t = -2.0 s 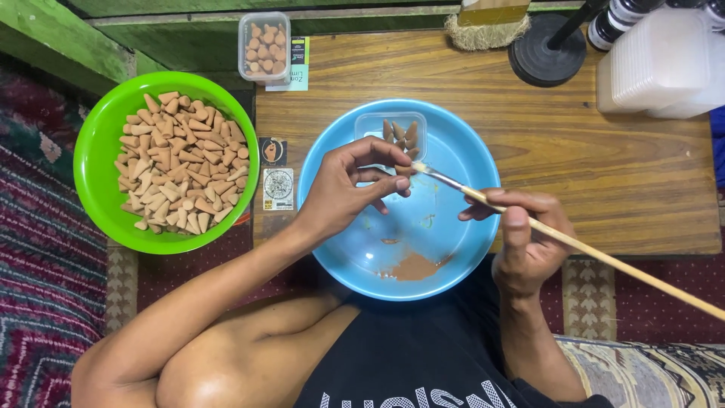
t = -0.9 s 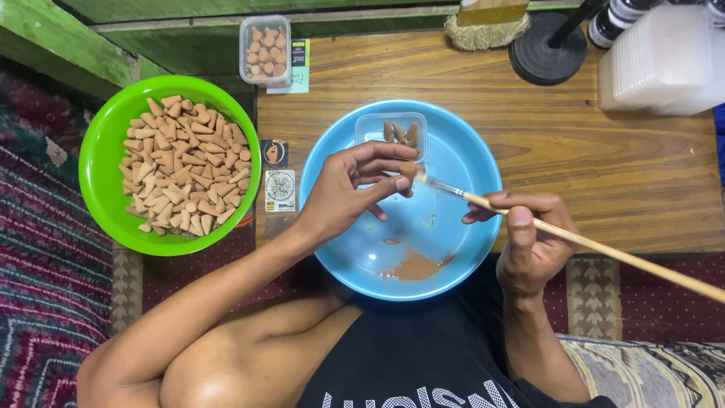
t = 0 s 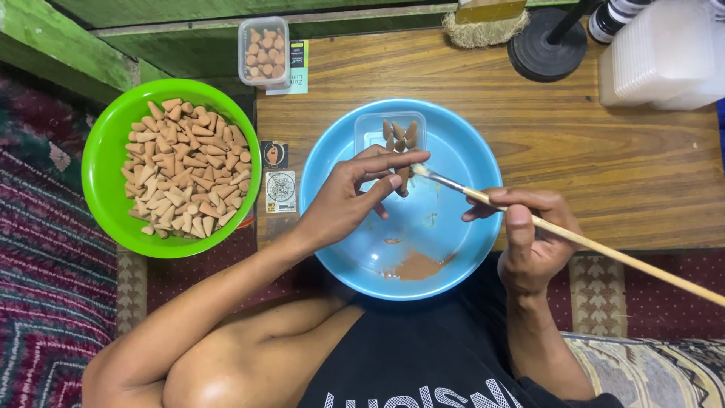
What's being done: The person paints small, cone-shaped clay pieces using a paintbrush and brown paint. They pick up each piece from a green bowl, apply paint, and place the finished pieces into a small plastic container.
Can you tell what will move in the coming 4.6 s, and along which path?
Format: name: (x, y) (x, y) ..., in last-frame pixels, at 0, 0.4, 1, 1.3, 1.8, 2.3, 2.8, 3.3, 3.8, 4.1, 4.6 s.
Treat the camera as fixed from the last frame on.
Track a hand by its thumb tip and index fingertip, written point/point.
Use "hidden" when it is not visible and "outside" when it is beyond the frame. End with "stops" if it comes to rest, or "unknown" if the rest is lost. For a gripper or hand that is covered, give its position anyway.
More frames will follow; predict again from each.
long wooden paintbrush: (570, 236) (564, 239) (564, 227) (560, 234) (562, 239) (559, 237) (558, 235) (559, 230) (561, 224) stops
left hand: (398, 178)/(421, 155) (401, 176)/(419, 148) (405, 189)/(404, 173) (404, 179)/(415, 163) (408, 186)/(414, 166) (404, 183)/(415, 163) (399, 182)/(414, 152) (401, 184)/(409, 162) (399, 182)/(408, 152) (397, 181)/(406, 160) (400, 183)/(407, 161)
right hand: (513, 204)/(492, 198) (489, 207)/(475, 205) (515, 203)/(492, 199) (502, 208)/(484, 210) (500, 206)/(484, 200) (500, 207)/(485, 205) (491, 203)/(476, 201) (506, 205)/(489, 199) (506, 202)/(488, 206) (505, 203)/(487, 205) (491, 200)/(480, 203)

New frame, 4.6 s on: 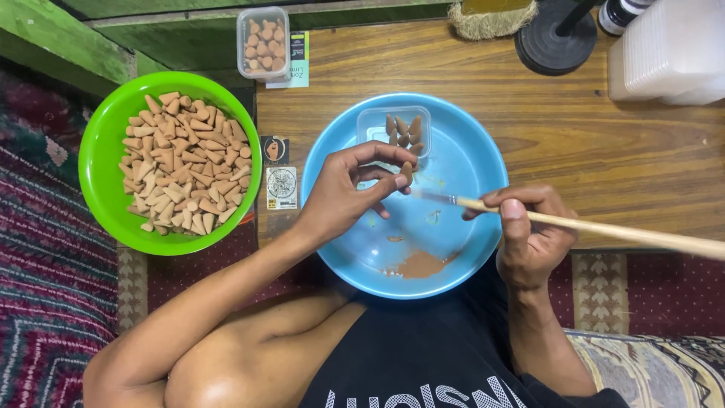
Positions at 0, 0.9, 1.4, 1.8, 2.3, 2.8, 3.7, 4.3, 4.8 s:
long wooden paintbrush: (570, 223) (571, 225) (568, 227) (571, 225) (569, 218) (570, 221) (565, 237) (552, 202) (543, 168)
small brown clay cone: (407, 172) (407, 173) (405, 172) (404, 172) (405, 171) (407, 176) (400, 173) (381, 159) (384, 139)
left hand: (406, 181)/(413, 158) (406, 178)/(415, 157) (410, 180)/(418, 159) (410, 184)/(419, 157) (405, 175)/(416, 154) (405, 176)/(418, 159) (392, 158)/(394, 162) (382, 161)/(383, 150) (387, 141)/(396, 127)
right hand: (501, 198)/(488, 201) (512, 200)/(493, 204) (503, 198)/(486, 201) (516, 198)/(495, 198) (509, 195)/(490, 197) (517, 199)/(499, 202) (503, 214)/(491, 210) (506, 182)/(495, 179) (499, 151)/(488, 156)

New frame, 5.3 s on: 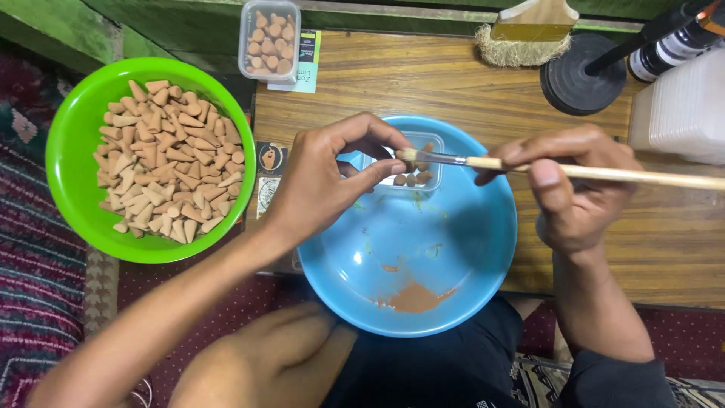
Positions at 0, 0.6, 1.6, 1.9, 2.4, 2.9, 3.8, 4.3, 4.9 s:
long wooden paintbrush: (570, 171) (549, 152) (543, 160) (537, 156) (437, 140) (262, 116) (551, 258) (659, 332) (642, 317)
small brown clay cone: hidden hidden hidden hidden hidden hidden (357, 185) (463, 218) (457, 212)
left hand: (408, 163)/(406, 150) (386, 158)/(396, 152) (375, 158)/(398, 147) (385, 155)/(390, 144) (291, 135)/(304, 116) (165, 185)/(158, 173) (356, 191)/(365, 173) (464, 222)/(470, 198) (455, 215)/(468, 191)
right hand: (536, 162)/(518, 157) (475, 146)/(470, 156) (460, 153)/(452, 162) (461, 152)/(455, 159) (399, 141)/(401, 143) (194, 168)/(194, 164) (509, 248)/(500, 217) (577, 285)/(558, 271) (581, 273)/(552, 256)

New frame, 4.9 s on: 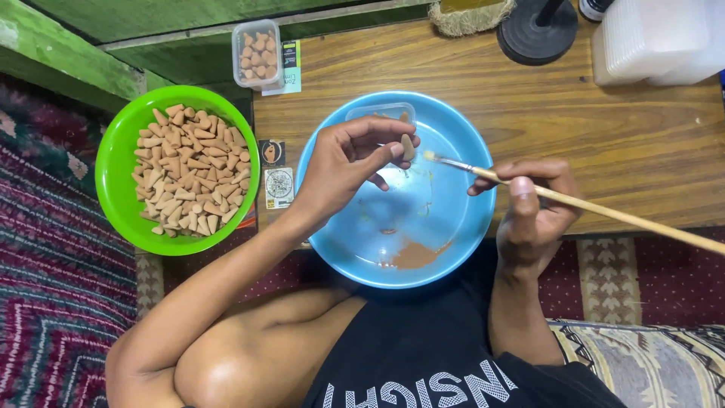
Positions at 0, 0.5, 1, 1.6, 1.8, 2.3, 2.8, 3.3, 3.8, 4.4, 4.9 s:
long wooden paintbrush: (578, 203) (572, 198) (570, 211) (562, 209) (561, 202) (564, 201) (555, 198) (554, 188) (564, 177) (562, 193) (563, 188)
small brown clay cone: (407, 147) (399, 151) (403, 151) (399, 147) (397, 151) (397, 153) (395, 150) (391, 146) (386, 146) (388, 149) (376, 142)
left hand: (404, 149)/(413, 128) (406, 161)/(405, 138) (401, 158)/(410, 135) (399, 156)/(403, 136) (396, 155)/(401, 132) (401, 161)/(402, 138) (394, 154)/(399, 131) (394, 155)/(394, 133) (395, 157)/(392, 132) (393, 162)/(394, 131) (373, 139)/(378, 126)
right hand: (518, 176)/(499, 173) (501, 177)/(485, 177) (486, 176)/(471, 172) (481, 177)/(464, 171) (499, 175)/(478, 166) (503, 175)/(480, 169) (477, 174)/(461, 176) (481, 164)/(464, 158) (491, 160)/(469, 156) (495, 170)/(472, 163) (498, 171)/(478, 158)

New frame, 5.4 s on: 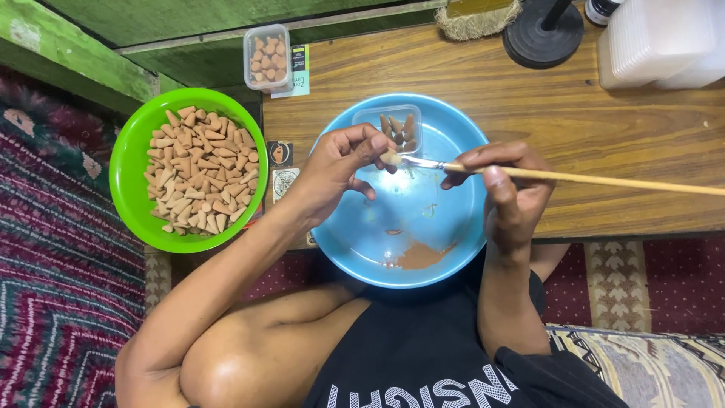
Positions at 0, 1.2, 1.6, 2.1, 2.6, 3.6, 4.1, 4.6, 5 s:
long wooden paintbrush: (557, 176) (562, 172) (560, 171) (560, 170) (561, 173) (568, 176) (562, 184) (551, 195) (554, 193)
small brown clay cone: (390, 158) (392, 147) (390, 147) (389, 158) (393, 163) (396, 167) (396, 172) (393, 171) (396, 179)
left hand: (388, 137)/(397, 151) (391, 140)/(393, 140) (393, 152)/(397, 136) (404, 173)/(398, 116) (405, 179)/(400, 125) (409, 183)/(402, 128) (403, 179)/(412, 136) (410, 179)/(410, 140) (411, 181)/(415, 149)
right hand: (486, 171)/(465, 166) (503, 158)/(485, 152) (498, 161)/(479, 154) (501, 164)/(482, 161) (500, 171)/(482, 170) (518, 173)/(496, 174) (497, 176)/(481, 177) (481, 178)/(462, 178) (480, 177)/(464, 185)

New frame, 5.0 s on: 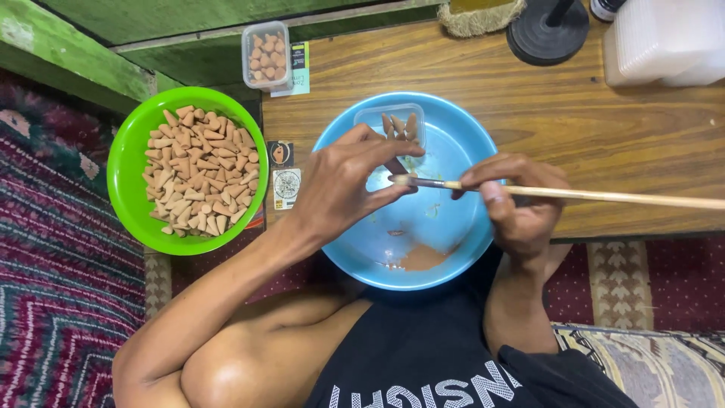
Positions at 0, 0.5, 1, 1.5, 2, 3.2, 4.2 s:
long wooden paintbrush: (563, 194) (582, 191) (571, 178) (566, 186) (566, 184) (559, 178) (556, 154)
small brown clay cone: (400, 179) (398, 172) (397, 166) (399, 159) (393, 147) (390, 146) (395, 160)
left hand: (416, 181)/(420, 149) (412, 186)/(412, 152) (410, 179)/(410, 146) (404, 173)/(414, 141) (402, 160)/(399, 132) (397, 152)/(405, 125) (393, 162)/(396, 176)
right hand: (487, 178)/(470, 185) (528, 174)/(508, 175) (507, 164)/(489, 166) (493, 164)/(474, 163) (512, 166)/(488, 160) (482, 161)/(467, 162) (508, 148)/(491, 151)

